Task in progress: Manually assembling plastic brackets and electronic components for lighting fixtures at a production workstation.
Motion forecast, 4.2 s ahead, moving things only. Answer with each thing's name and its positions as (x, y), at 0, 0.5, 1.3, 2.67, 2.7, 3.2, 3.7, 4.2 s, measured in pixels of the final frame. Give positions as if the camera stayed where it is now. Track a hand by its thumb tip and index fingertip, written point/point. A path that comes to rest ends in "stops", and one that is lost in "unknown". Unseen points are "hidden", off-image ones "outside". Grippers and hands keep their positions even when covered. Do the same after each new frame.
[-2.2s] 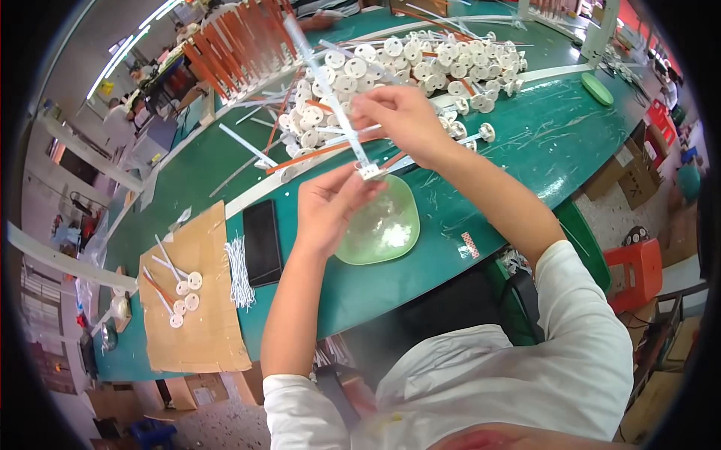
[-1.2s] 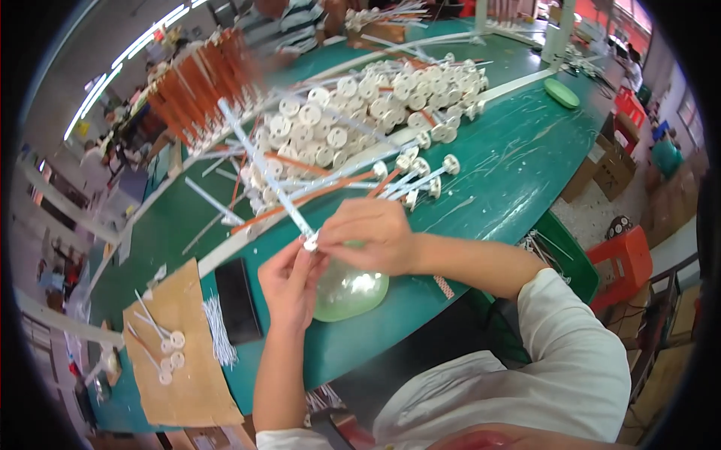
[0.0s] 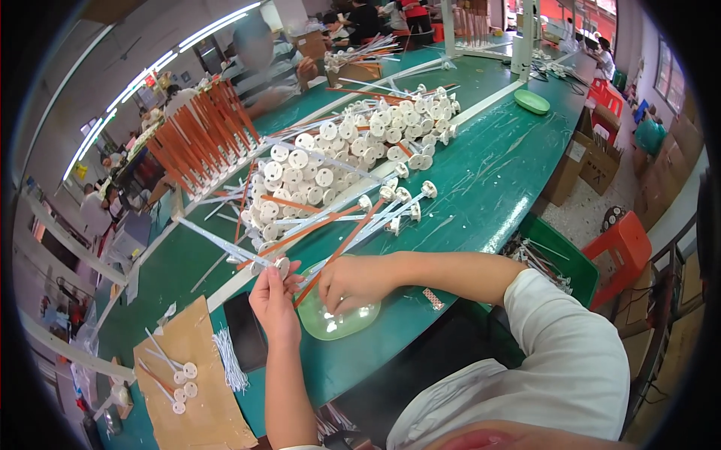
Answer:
LED strip with round white base: (231, 246) (233, 248) (231, 254) (254, 295) (254, 295) (251, 297) (215, 293) (161, 380)
left hand: (271, 267)/(284, 257) (264, 270)/(278, 255) (240, 284)/(264, 257) (299, 280)/(297, 263) (299, 280)/(297, 263) (297, 276)/(299, 265) (264, 268)/(264, 256) (163, 363)/(149, 364)
right hand: (341, 312)/(336, 310) (321, 293)/(317, 284) (313, 292)/(311, 287) (326, 278)/(314, 273) (326, 279)/(314, 274) (325, 279)/(313, 276) (318, 274)/(311, 267) (318, 248)/(320, 244)

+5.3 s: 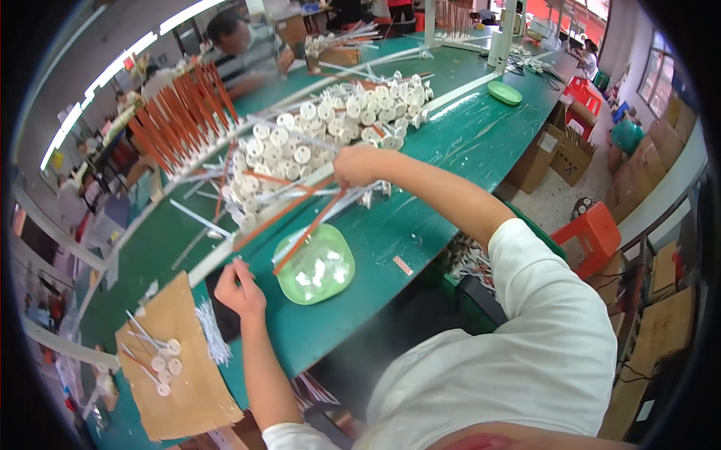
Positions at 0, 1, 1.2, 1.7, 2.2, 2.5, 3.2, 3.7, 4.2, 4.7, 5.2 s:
orange-backed LED strip with round white base: (313, 225) (224, 209) (264, 204) (266, 183) (264, 192) (224, 202) (231, 197) (226, 187) (206, 192) stops
left hand: (234, 258)/(245, 268) (241, 245)/(250, 232) (239, 250)/(261, 231) (247, 258)/(257, 237) (225, 252)/(245, 233) (213, 238)/(230, 224) (247, 239)/(252, 225) (251, 241)/(252, 225) (252, 242)/(252, 231) (247, 237)/(247, 226) (248, 241)/(246, 232)
right hand: (353, 180)/(347, 182) (262, 245)/(257, 233) (271, 253)/(270, 251) (283, 259)/(281, 256) (280, 246)/(272, 247) (302, 231)/(280, 216) (353, 178)/(315, 169) (475, 125)/(436, 118) (455, 165)/(442, 176) (490, 322)/(484, 335) (315, 262)/(309, 256)

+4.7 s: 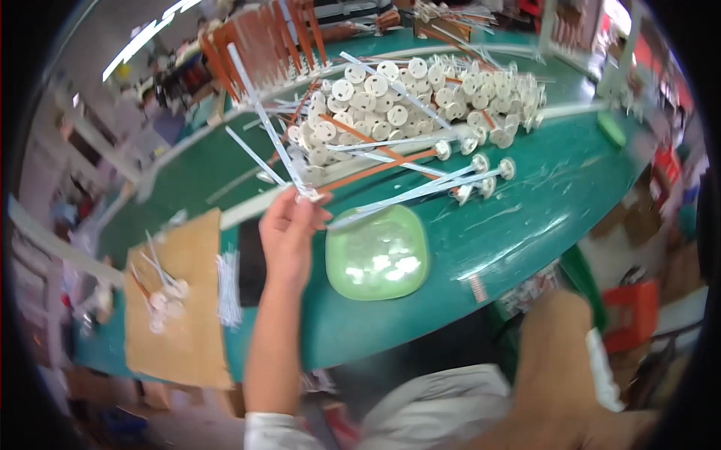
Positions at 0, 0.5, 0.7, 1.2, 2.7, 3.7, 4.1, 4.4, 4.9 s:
orange-backed LED strip with round white base: (268, 126) (266, 123) (261, 124) (270, 124) (248, 158) (270, 158) (254, 194) (252, 205) (258, 199)
left hand: (313, 191)/(317, 177) (314, 195)/(314, 183) (292, 194)/(296, 180) (296, 194)/(303, 180) (254, 215)/(281, 190) (263, 208)/(296, 189) (289, 223)/(308, 182) (320, 231)/(322, 195) (311, 225)/(322, 191)
right hand: (561, 400)/(545, 409) (402, 261)/(396, 249) (369, 263)/(361, 258) (363, 253)/(360, 260) (337, 236)/(335, 230) (351, 238)/(350, 231) (358, 224)/(358, 215) (359, 232)/(359, 223) (345, 236)/(349, 224)

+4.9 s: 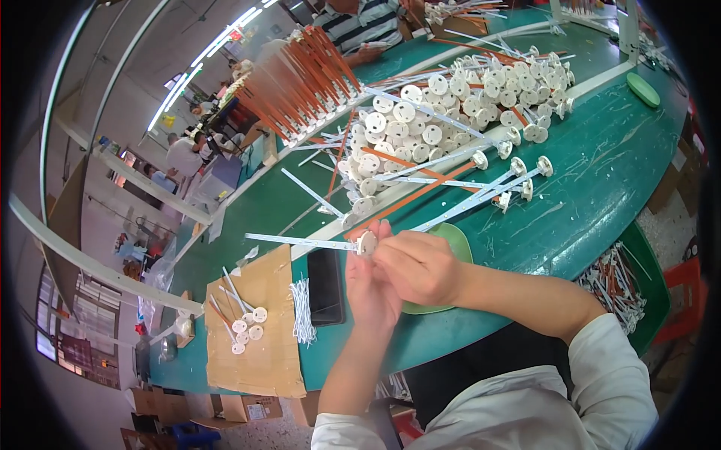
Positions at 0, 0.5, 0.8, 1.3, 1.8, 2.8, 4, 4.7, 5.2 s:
orange-backed LED strip with round white base: (309, 242) (303, 245) (308, 243) (240, 247) (221, 319) hidden hidden hidden hidden
white LED strip with round base: (434, 115) (434, 115) (434, 115) (434, 115) (434, 115) (434, 115) (383, 125) (354, 195) (365, 195)
left hand: (356, 257)/(363, 227) (350, 255)/(363, 223) (363, 255)/(368, 225) (261, 249)/(280, 243) (230, 307)/(211, 311) (539, 411)/(545, 393) (416, 262)/(424, 228) (398, 265)/(425, 245) (392, 266)/(422, 252)
right hand: (384, 264)/(384, 254) (382, 260)/(385, 252) (384, 260)/(386, 250) (399, 243)/(398, 242) (463, 336)/(466, 336) (538, 430)/(510, 424) (418, 210)/(420, 211) (422, 258)/(418, 250) (421, 259)/(416, 250)

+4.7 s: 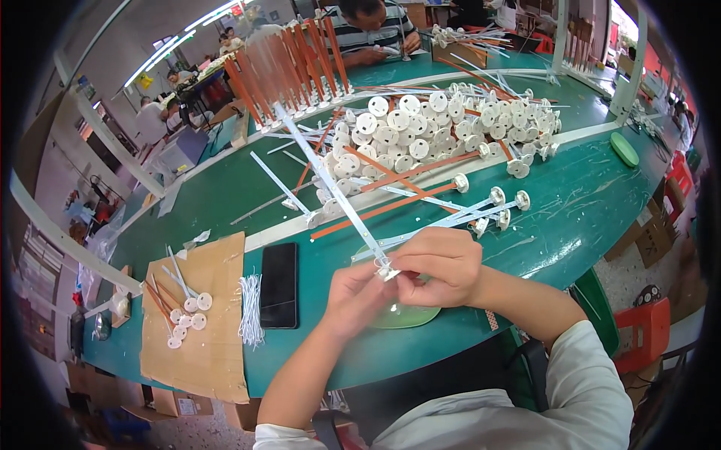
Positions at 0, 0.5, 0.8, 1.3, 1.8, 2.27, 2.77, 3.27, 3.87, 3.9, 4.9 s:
white LED strip with round base: (336, 193) (347, 198) (351, 208) (311, 214) (315, 208) (320, 260) (316, 265) (310, 264) (310, 266) (309, 266) (329, 267)
left hand: (374, 276)/(401, 258) (366, 276)/(397, 265) (363, 270)/(389, 260) (336, 243)/(357, 236) (344, 249)/(364, 236) (351, 265)/(360, 232) (338, 263)/(351, 231) (333, 264)/(346, 232) (328, 263)/(341, 230) (329, 263)/(342, 230) (358, 279)/(353, 243)
right hand: (399, 271)/(400, 262) (397, 273)/(397, 262) (394, 265)/(393, 257) (407, 303)/(398, 296) (399, 287)/(396, 281) (393, 264)/(388, 258) (392, 256)/(391, 247) (396, 259)/(389, 247) (396, 246)/(395, 237) (397, 245)/(395, 238) (393, 278)/(388, 269)

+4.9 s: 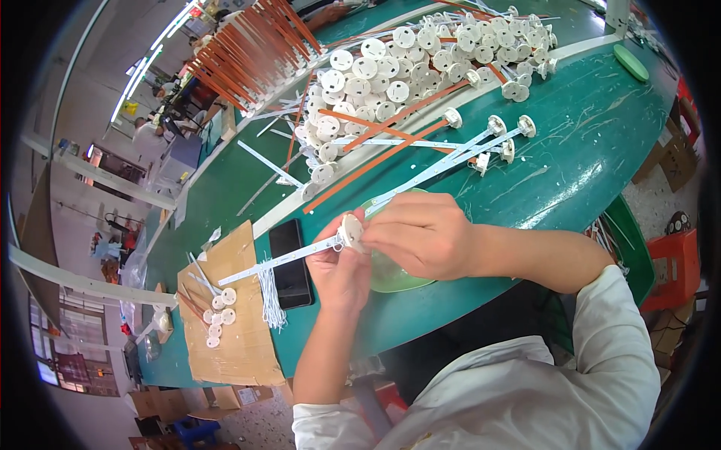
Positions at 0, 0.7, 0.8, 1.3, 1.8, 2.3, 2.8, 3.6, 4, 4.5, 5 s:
white LED strip with round base: (287, 258) (182, 313) (181, 301) hidden hidden hidden hidden hidden hidden hidden hidden
orange-backed LED strip with round white base: (408, 111) (408, 111) (408, 111) (408, 111) (399, 116) (369, 113) (316, 110) (327, 159) (288, 158) (247, 182) (257, 182)
orange strip with round white base: (377, 161) (377, 161) (377, 161) (377, 161) (379, 165) (419, 162) stops
left hand: (349, 250)/(340, 212) (196, 279)/(194, 290) (207, 297)/(204, 305) (237, 231)/(229, 239) (303, 214)/(310, 237) (334, 221)/(331, 237) (379, 245)/(382, 209) (363, 243)/(377, 214) (346, 233)/(350, 201) (341, 217)/(328, 196) (346, 220)/(333, 197)
right hand: (385, 243)/(374, 236) (380, 214)/(377, 211) (382, 213)/(379, 210) (440, 140)/(425, 134) (458, 104)/(444, 96) (443, 78)/(443, 76) (326, 138)/(331, 150) (391, 230)/(380, 227) (376, 226)/(362, 216) (400, 263)/(385, 259) (395, 256)/(390, 255)

